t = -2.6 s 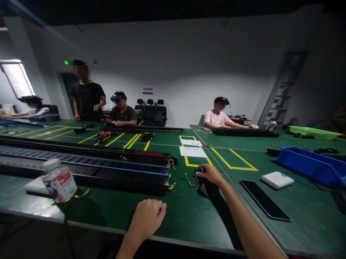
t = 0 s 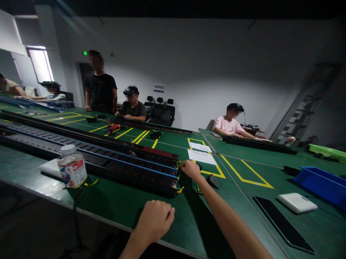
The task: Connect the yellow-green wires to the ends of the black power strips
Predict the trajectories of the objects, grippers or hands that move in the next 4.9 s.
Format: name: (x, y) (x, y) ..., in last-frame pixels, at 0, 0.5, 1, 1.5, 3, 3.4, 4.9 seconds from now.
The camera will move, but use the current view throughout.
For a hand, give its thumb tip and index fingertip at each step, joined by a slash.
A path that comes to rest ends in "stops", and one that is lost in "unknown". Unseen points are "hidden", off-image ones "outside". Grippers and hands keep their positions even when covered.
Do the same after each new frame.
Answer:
short yellow-green wire: (197, 189) (197, 186) (203, 192) (203, 194) hidden (206, 191) hidden
right hand: (184, 167)/(183, 168) (191, 173)/(191, 175) (200, 176)/(200, 178) (200, 175)/(199, 176) (173, 162)/(172, 164) (195, 172)/(195, 175) unknown

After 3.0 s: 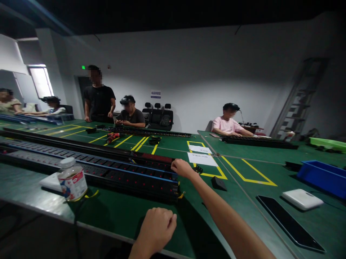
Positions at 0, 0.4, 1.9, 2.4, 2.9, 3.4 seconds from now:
right hand: (174, 167)/(173, 169) (196, 175)/(197, 179) unknown

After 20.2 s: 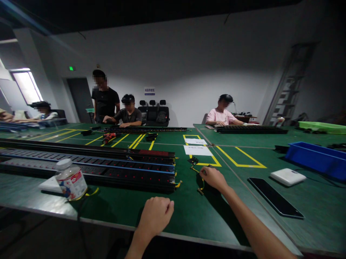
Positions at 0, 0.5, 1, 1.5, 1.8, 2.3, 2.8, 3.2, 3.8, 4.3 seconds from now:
short yellow-green wire: (203, 181) (202, 182) (202, 180) hidden hidden hidden (201, 189) stops
left hand: (171, 201)/(168, 214) (171, 201)/(168, 214) (171, 201)/(168, 214) (171, 200)/(167, 214) (177, 188)/(171, 198) (183, 167)/(184, 167) (177, 170)/(175, 170) (178, 176)/(179, 177) (178, 175)/(178, 179) (185, 185)/(184, 182)
right hand: (202, 173)/(201, 174) (202, 173)/(201, 174) (203, 169)/(202, 172) (188, 169)/(184, 167) (183, 174)/(181, 170) (186, 169)/(185, 166) (201, 160)/(199, 159) (200, 161)/(198, 161) stops

